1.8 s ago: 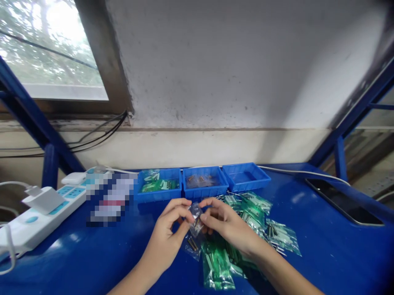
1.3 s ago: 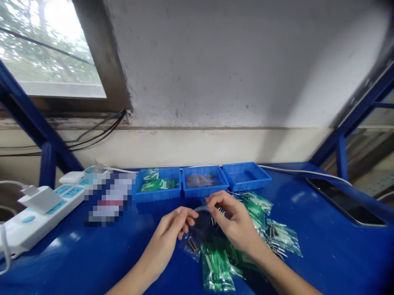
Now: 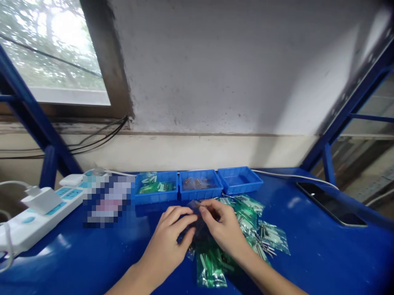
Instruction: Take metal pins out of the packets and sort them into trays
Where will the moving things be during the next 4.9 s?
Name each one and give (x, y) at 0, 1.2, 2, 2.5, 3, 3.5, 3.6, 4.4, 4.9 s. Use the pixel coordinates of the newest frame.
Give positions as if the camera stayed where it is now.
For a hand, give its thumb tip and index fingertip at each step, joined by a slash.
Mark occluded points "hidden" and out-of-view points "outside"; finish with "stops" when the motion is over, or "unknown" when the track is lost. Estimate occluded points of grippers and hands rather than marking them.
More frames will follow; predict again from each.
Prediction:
green pin packet: (211, 270) (193, 234) (193, 215) (193, 212) (197, 210) (186, 205) (165, 191) (157, 187) hidden
left hand: (192, 228)/(200, 222) (197, 232)/(196, 230) (188, 218)/(193, 218) (189, 211)/(190, 216) (183, 221)/(198, 217) (177, 205)/(178, 207) (159, 197)/(162, 190) (188, 219)/(192, 217) (186, 215)/(189, 217)
right hand: (202, 208)/(199, 211) (209, 202)/(206, 198) (198, 214)/(197, 221) (204, 216)/(195, 214) (203, 205)/(204, 217) (209, 213)/(196, 211) (209, 209)/(200, 208) (207, 202)/(203, 205) (199, 216)/(195, 213)

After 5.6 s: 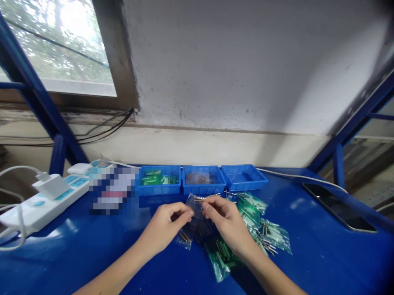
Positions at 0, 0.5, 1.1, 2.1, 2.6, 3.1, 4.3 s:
small clear packet of metal pins: (196, 207) (196, 212) (194, 210) (203, 178) stops
green pin packet: (220, 260) (220, 260) (220, 260) (223, 256) (196, 203) (193, 208) (160, 174)
left hand: (193, 213)/(194, 222) (190, 215)/(190, 220) (188, 206)/(191, 214) (206, 259)/(218, 254) (184, 208)/(190, 202) (183, 197)/(188, 206) (158, 181)/(155, 178)
right hand: (203, 203)/(201, 208) (201, 206)/(203, 211) (208, 218)/(196, 215) (216, 193)/(213, 188) (208, 199)/(203, 193) (210, 213)/(200, 214) (211, 212)/(197, 205)

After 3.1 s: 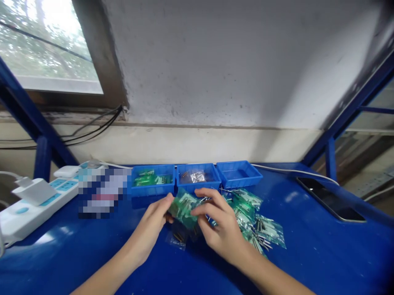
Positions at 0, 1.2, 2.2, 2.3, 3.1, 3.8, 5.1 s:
green pin packet: (185, 208) (151, 175) (150, 178) hidden hidden hidden hidden
green pin packet: (270, 231) (270, 231) (237, 181) (192, 182) (183, 201) (187, 202) (152, 177)
left hand: (175, 197)/(181, 206) (149, 182)/(146, 179) (184, 208)/(189, 208) (174, 197)/(183, 202) (175, 206)/(182, 214) (180, 216)/(185, 216) (162, 196)/(167, 188)
right hand: (203, 213)/(192, 215) (204, 212)/(189, 205) (242, 185)/(242, 185) (204, 192)/(197, 194) (195, 209)/(185, 204) (194, 203)/(196, 216) (238, 180)/(234, 181)

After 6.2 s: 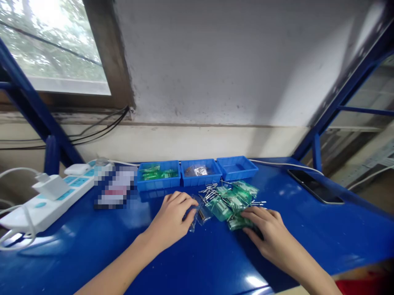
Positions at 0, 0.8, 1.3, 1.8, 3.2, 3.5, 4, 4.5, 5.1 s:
green pin packet: (241, 220) (173, 177) (196, 193) (193, 199) (200, 198) (195, 192) (161, 168) (161, 172) hidden
left hand: (193, 209)/(199, 208) (178, 184)/(179, 188) (180, 191)/(189, 182) (187, 189)/(189, 186) (191, 202)/(197, 206) (191, 198)/(195, 203) (162, 176)/(157, 174) (173, 189)/(173, 178) (186, 197)/(186, 186)
right hand: (246, 226)/(239, 217) (186, 199)/(180, 199) (204, 195)/(203, 200) (209, 196)/(201, 196) (205, 187)/(204, 202) (204, 193)/(197, 194) (208, 192)/(201, 192) (232, 172)/(228, 173) (226, 191)/(223, 190)

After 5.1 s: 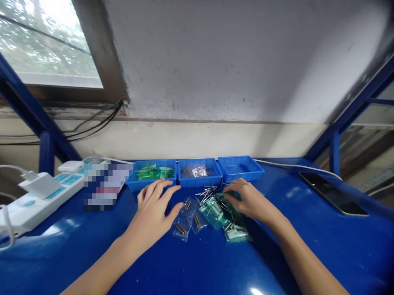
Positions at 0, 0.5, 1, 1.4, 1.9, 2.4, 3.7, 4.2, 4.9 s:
green pin packet: (230, 200) (191, 206) (197, 203) (201, 212) (199, 208) (199, 207) (195, 200) (195, 209) (159, 173)
left hand: (178, 201)/(181, 189) (187, 199)/(189, 212) (182, 215)/(198, 218) (185, 197)/(191, 212) (184, 211)/(193, 213) (183, 197)/(194, 217) (186, 207)/(189, 209) (183, 200)/(190, 214) (155, 173)/(161, 171)
right hand: (226, 196)/(222, 194) (206, 210)/(191, 204) (204, 198)/(208, 214) (205, 208)/(198, 206) (205, 204)/(205, 218) (207, 205)/(205, 204) (204, 210)/(200, 212) (202, 213)/(189, 204) (214, 197)/(208, 192)

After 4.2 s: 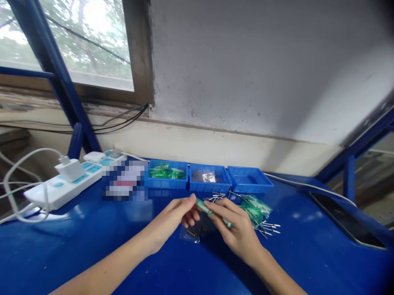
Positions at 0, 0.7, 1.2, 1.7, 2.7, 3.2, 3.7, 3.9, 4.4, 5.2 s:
green pin packet: (208, 211) (174, 173) (172, 171) hidden hidden hidden hidden hidden hidden hidden
green pin packet: hidden hidden (244, 215) (239, 209) (210, 203) (206, 214) (206, 204) (207, 203) (203, 198) (210, 198)
left hand: (198, 201)/(202, 215) (171, 172)/(175, 171) (176, 182)/(175, 164) (210, 220)/(214, 213) (198, 209)/(208, 209) (201, 200)/(203, 208) (196, 208)/(202, 213) (194, 203)/(197, 206) (197, 200)/(200, 196) (199, 211)/(210, 212)
right hand: (215, 215)/(203, 205) (226, 202)/(220, 197) (238, 215)/(230, 200) (234, 199)/(229, 194) (213, 196)/(211, 213) (215, 207)/(204, 207) (214, 196)/(205, 212) (203, 217)/(198, 214) (204, 214)/(202, 207) (213, 198)/(210, 210)

